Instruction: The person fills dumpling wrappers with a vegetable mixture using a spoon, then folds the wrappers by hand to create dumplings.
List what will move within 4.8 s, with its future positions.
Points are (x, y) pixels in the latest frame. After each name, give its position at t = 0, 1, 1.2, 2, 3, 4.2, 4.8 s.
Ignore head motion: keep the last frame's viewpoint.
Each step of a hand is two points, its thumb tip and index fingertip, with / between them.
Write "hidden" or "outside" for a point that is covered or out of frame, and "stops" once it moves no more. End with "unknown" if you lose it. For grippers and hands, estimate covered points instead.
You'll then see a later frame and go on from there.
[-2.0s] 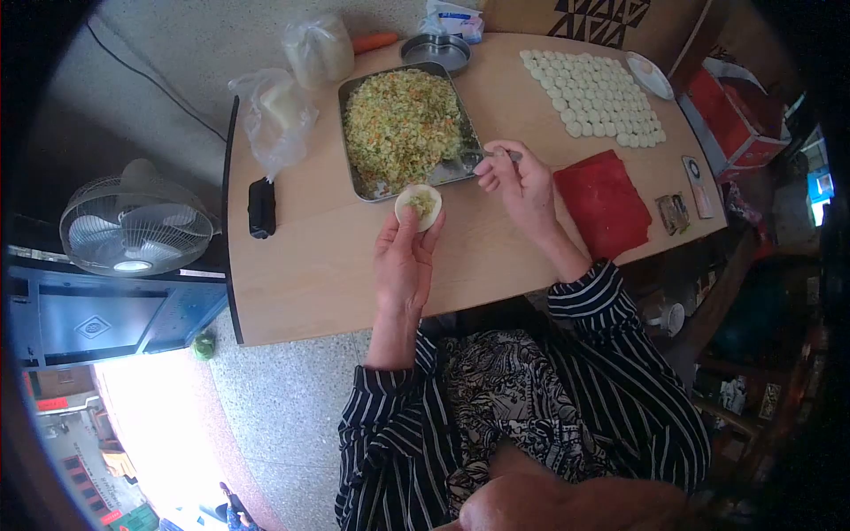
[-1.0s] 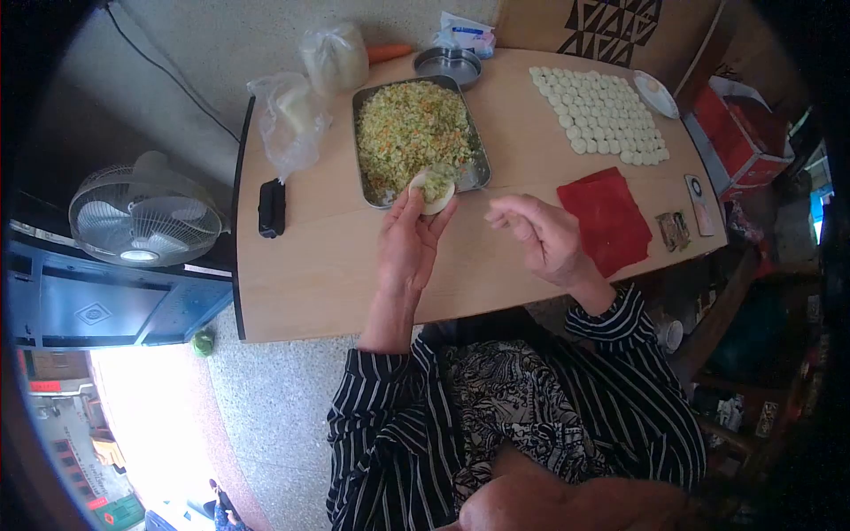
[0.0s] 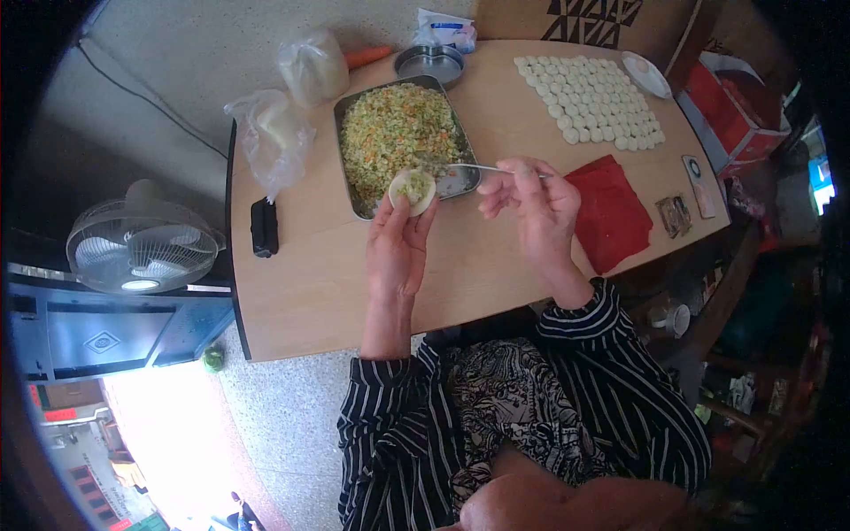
round dumpling wrapper with filling: (412, 191) (407, 193) (410, 192) (416, 233) (447, 270) (446, 281) (446, 280)
metal spoon: (471, 166) (447, 192) (456, 191) (474, 172) stops
left hand: (398, 195)/(408, 174) (396, 197)/(405, 176) (396, 198)/(405, 176) (398, 238)/(412, 215) (439, 275)/(446, 247) (426, 280)/(443, 258) (434, 277)/(449, 267)
right hand: (520, 167)/(499, 166) (482, 222)/(469, 203) (489, 225)/(475, 204) (524, 184)/(534, 162) (468, 268)/(467, 256) (461, 266)/(460, 260) (461, 270)/(461, 265)

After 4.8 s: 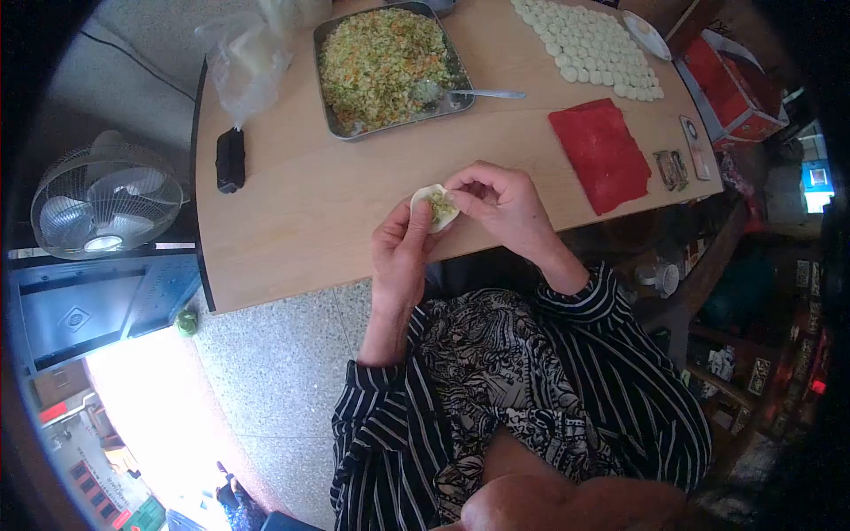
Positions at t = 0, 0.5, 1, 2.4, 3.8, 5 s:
round dumpling wrapper with filling: (434, 207) (438, 214) (436, 211) (444, 218) (438, 147) (441, 179)
left hand: (420, 203)/(437, 193) (430, 207)/(441, 195) (428, 206)/(437, 197) (434, 212)/(437, 204) (450, 152)/(447, 129) (436, 178)/(440, 164)
right hand: (453, 196)/(453, 190) (452, 202)/(449, 192) (452, 202)/(451, 194) (453, 204)/(450, 199) (460, 146)/(458, 137) (451, 175)/(451, 164)

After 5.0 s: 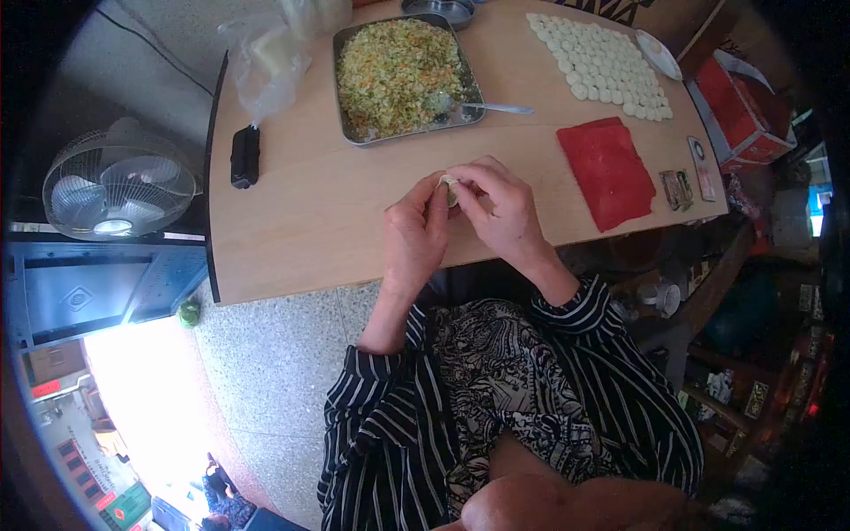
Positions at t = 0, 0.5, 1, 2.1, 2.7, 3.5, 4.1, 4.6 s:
round dumpling wrapper with filling: (449, 190) (447, 191) (448, 204) (457, 202) (482, 154) (472, 183) (457, 187) (455, 192)
left hand: (444, 188)/(448, 175) (440, 187)/(447, 177) (442, 203)/(446, 191) (447, 204)/(455, 191) (419, 115)/(415, 106) (449, 185)/(458, 169) (439, 192)/(444, 174) (442, 197)/(444, 179)
right hand: (458, 186)/(459, 175) (459, 189)/(461, 179) (457, 201)/(454, 191) (464, 200)/(461, 188) (495, 157)/(496, 148) (487, 181)/(485, 177) (470, 185)/(470, 183) (463, 190)/(466, 187)

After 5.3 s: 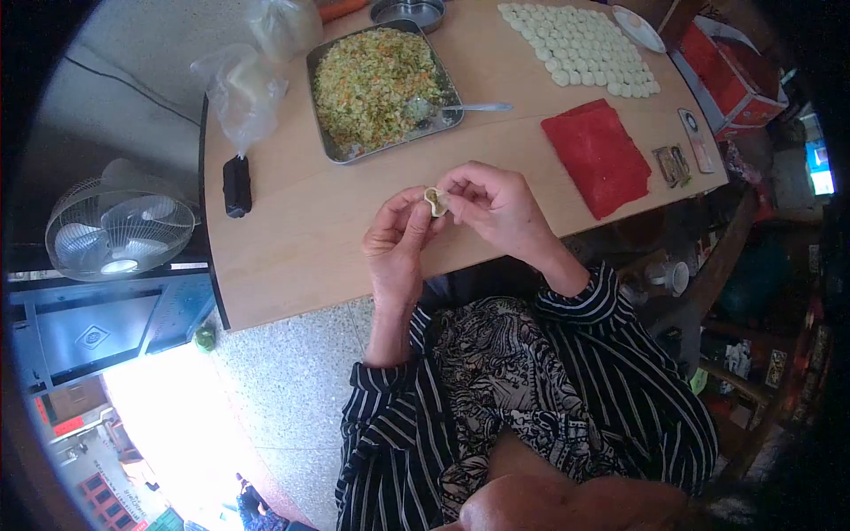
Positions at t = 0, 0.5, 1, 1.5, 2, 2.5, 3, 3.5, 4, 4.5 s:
round dumpling wrapper with filling: (434, 202) (438, 210) (441, 220) (438, 236) (433, 219) (437, 221) (433, 218) (433, 217) (435, 215) (438, 223)
left hand: (425, 208)/(422, 190) (428, 213)/(427, 201) (431, 220)/(434, 211) (427, 234)/(432, 225) (422, 226)/(421, 208) (427, 229)/(428, 211) (426, 232)/(419, 213) (434, 233)/(424, 212) stops
right hand: (444, 200)/(445, 197) (449, 207)/(448, 200) (455, 213)/(454, 207) (451, 230)/(442, 219) (445, 213)/(442, 211) (444, 215)/(445, 214) (444, 213)/(444, 211) (444, 211)/(443, 207) (445, 214)/(442, 210) (452, 223)/(448, 215)

